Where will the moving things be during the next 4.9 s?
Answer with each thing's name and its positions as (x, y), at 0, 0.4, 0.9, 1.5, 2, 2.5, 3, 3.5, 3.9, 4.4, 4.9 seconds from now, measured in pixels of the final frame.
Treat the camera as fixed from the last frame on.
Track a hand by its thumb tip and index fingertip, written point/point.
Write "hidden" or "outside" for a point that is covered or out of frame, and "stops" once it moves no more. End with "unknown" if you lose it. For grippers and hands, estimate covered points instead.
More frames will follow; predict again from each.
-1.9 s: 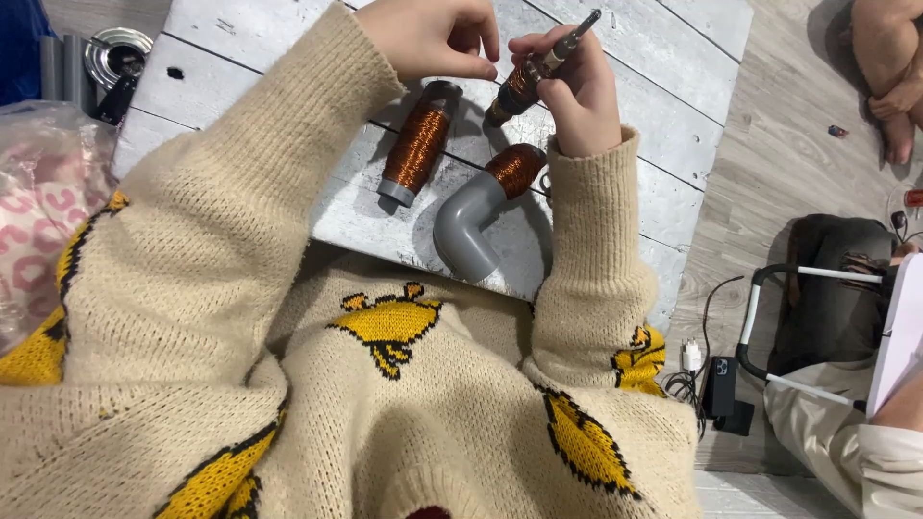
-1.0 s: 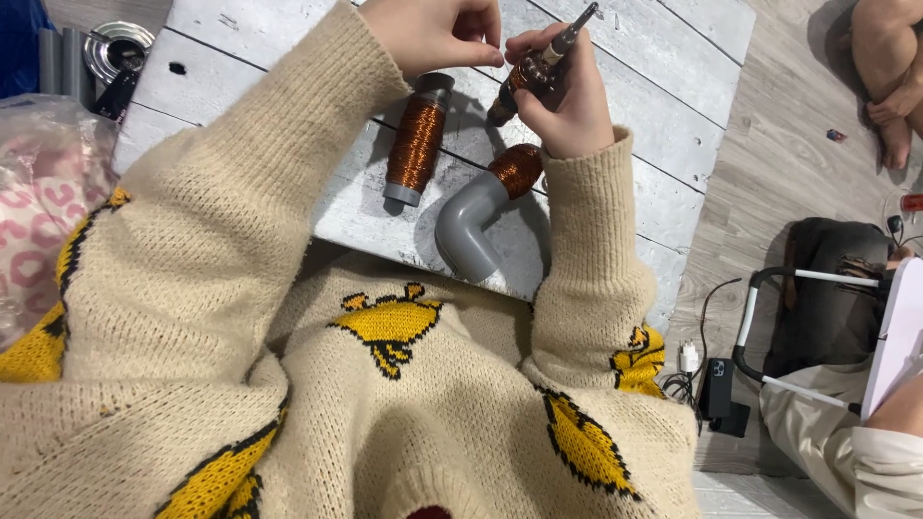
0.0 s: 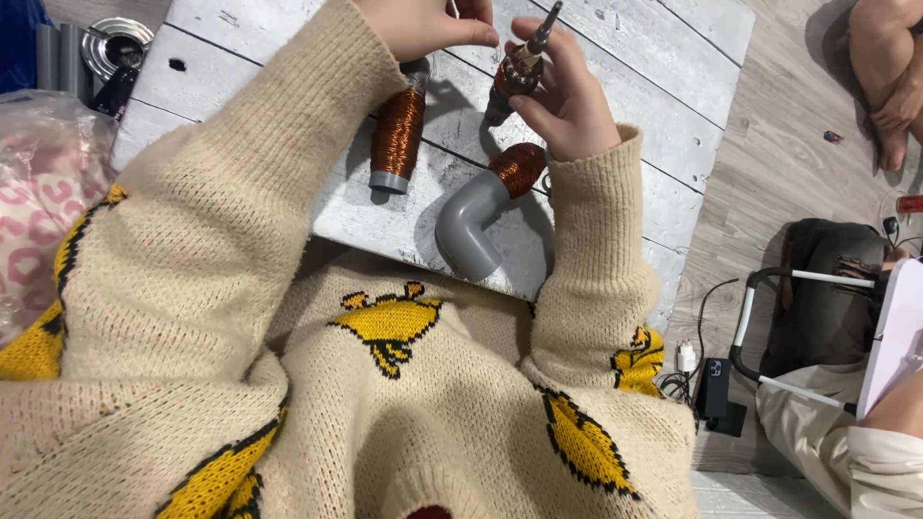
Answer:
copper-wound motor armature with metal shaft: (518, 74) (507, 84) (515, 80) (519, 79) (524, 85) (531, 86) (537, 84) (545, 88) stops
left hand: (500, 38)/(486, 41) (501, 61)/(512, 51) (501, 77)/(504, 63) (497, 82)/(499, 69) (500, 105)/(501, 79) (510, 98)/(523, 68) (513, 101)/(515, 79) (506, 72)/(499, 70) (525, 66)/(516, 58) (518, 63)/(509, 53) (521, 69)/(507, 56)
right hand: (516, 99)/(519, 29) (509, 108)/(503, 47) (534, 91)/(556, 47) (546, 86)/(544, 54) (513, 107)/(528, 58) (543, 108)/(530, 58) (522, 97)/(540, 45) (559, 88)/(556, 50) (560, 101)/(549, 58) (570, 101)/(578, 64) (606, 44)/(570, 7)

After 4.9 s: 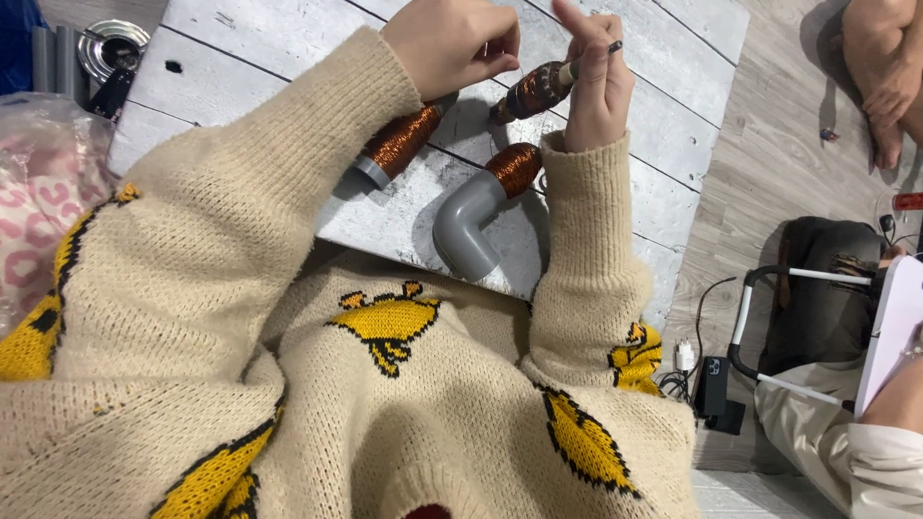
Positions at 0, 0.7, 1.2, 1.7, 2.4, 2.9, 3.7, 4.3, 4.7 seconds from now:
copper-wound motor armature with metal shaft: (542, 88) (538, 88) (535, 86) (536, 85) (521, 80) (516, 75) (520, 69) (522, 78) (520, 79)
left hand: (516, 67)/(502, 55) (518, 83)/(495, 54) (512, 74)/(504, 66) (511, 87)/(529, 50) (502, 77)/(509, 61) (495, 90)/(508, 59) (477, 57)/(488, 45) (493, 61)/(496, 48) (493, 78)/(526, 43)
right hand: (600, 41)/(564, 5) (563, 45)/(595, 49) (580, 42)/(575, 39) (584, 44)/(572, 14) (542, 63)/(563, 54) (557, 50)/(569, 40) (581, 37)/(579, 28) (583, 40)/(599, 45) (564, 48)/(567, 35)

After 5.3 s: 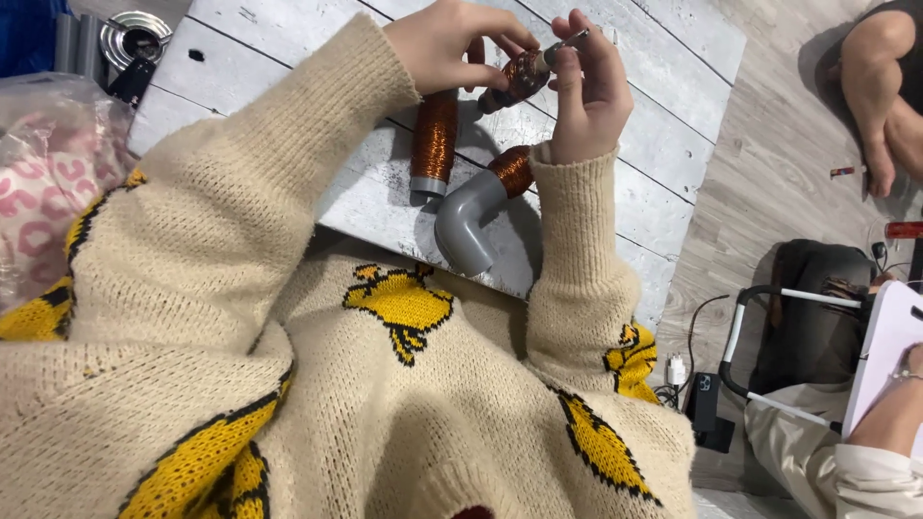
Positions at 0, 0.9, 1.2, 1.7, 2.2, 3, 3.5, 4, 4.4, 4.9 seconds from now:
copper-wound motor armature with metal shaft: (525, 75) (522, 56) (524, 56) (521, 59) (524, 62) (524, 65) (531, 63) (533, 63) (534, 67) (536, 71)
left hand: (501, 83)/(532, 49) (496, 62)/(512, 31) (494, 102)/(514, 34) (496, 72)/(509, 38) (496, 73)/(512, 42) (500, 82)/(515, 45) (502, 77)/(516, 46) (508, 79)/(513, 50) (506, 81)/(512, 53) (508, 84)/(515, 58)
right hand: (569, 53)/(577, 19) (519, 84)/(566, 8) (522, 85)/(566, 12) (523, 88)/(560, 12) (518, 88)/(560, 11) (516, 90)/(550, 18) (532, 90)/(559, 20) (530, 85)/(558, 24) (524, 88)/(551, 32) (517, 94)/(545, 43)

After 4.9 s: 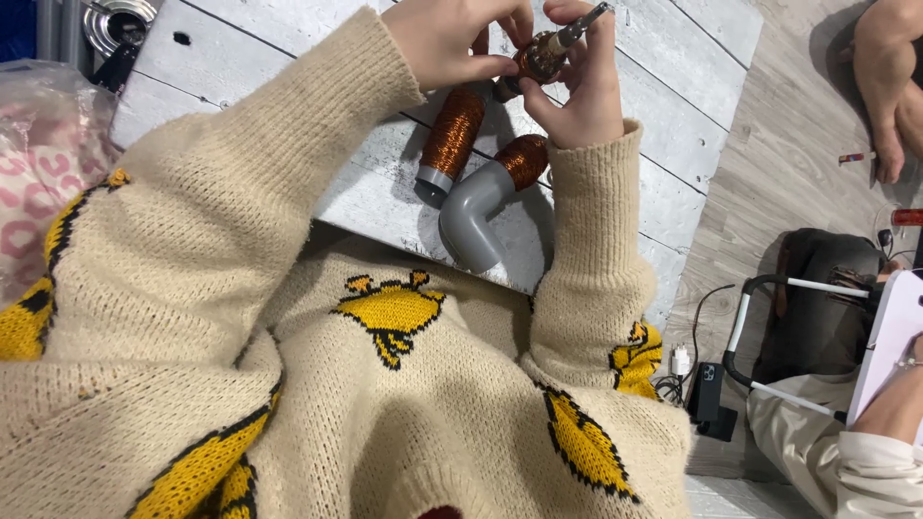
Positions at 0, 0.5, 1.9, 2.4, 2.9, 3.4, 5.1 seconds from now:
copper-wound motor armature with metal shaft: (544, 56) (533, 60) (539, 61) (540, 64) (538, 64) (536, 66) (518, 59)
left hand: (514, 71)/(522, 42) (512, 61)/(518, 39) (514, 61)/(503, 50) (512, 63)/(516, 42) unknown
right hand: (524, 82)/(555, 26) (546, 42)/(554, 22) (571, 38)/(565, 27) (574, 45)/(587, 18) (565, 44)/(583, 30) (564, 45)/(579, 25) (540, 49)/(544, 23)

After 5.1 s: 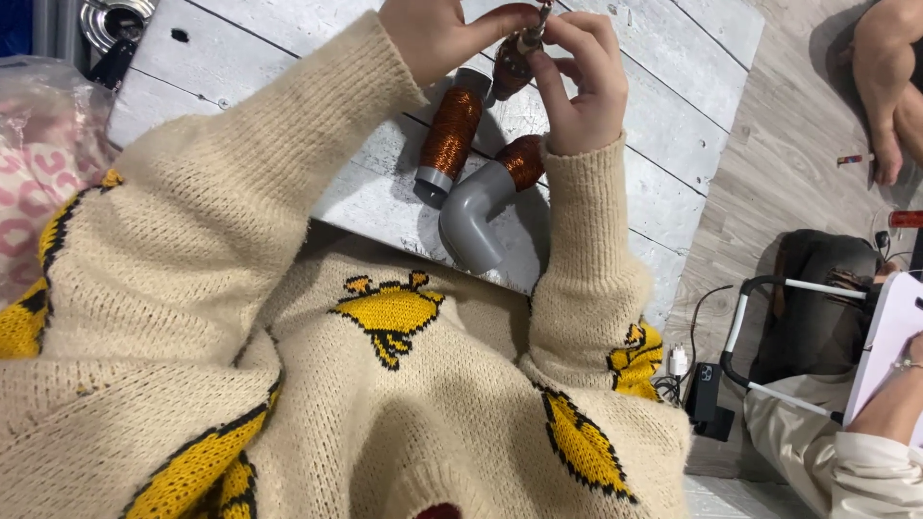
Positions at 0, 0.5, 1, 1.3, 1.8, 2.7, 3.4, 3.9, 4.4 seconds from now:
copper-wound motor armature with metal shaft: (516, 58) (521, 69) (544, 63) (541, 68) (543, 67) (543, 69) (532, 71) stops
right hand: (539, 48)/(543, 22) (537, 50)/(547, 30) (579, 37)/(602, 18) (596, 30)/(618, 30) (608, 30)/(621, 26) (609, 27)/(617, 39) (599, 34)/(592, 34) (600, 35)/(597, 28) (582, 40)/(595, 50)

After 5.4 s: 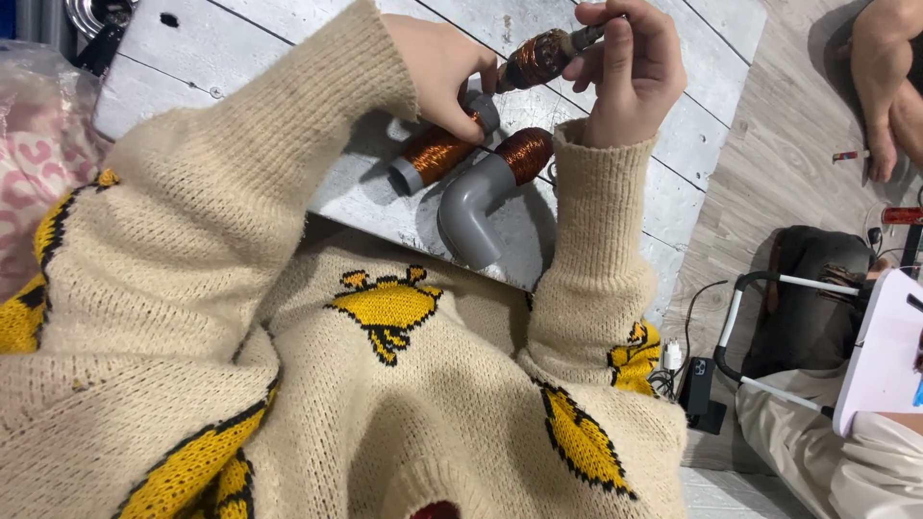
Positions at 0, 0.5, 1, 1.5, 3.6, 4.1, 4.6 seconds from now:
straight gray pipe spool of copper wire: (441, 146) (427, 144) stops
left hand: (485, 147)/(480, 94) (463, 138)/(474, 89) (463, 111)/(469, 83) (476, 67)/(475, 59) unknown
right hand: (622, 20)/(607, 15) (624, 17)/(612, 11) (627, 17)/(609, 14) (610, 27)/(594, 8) (597, 29)/(583, 9) (600, 36)/outside (623, 29)/(620, 14)

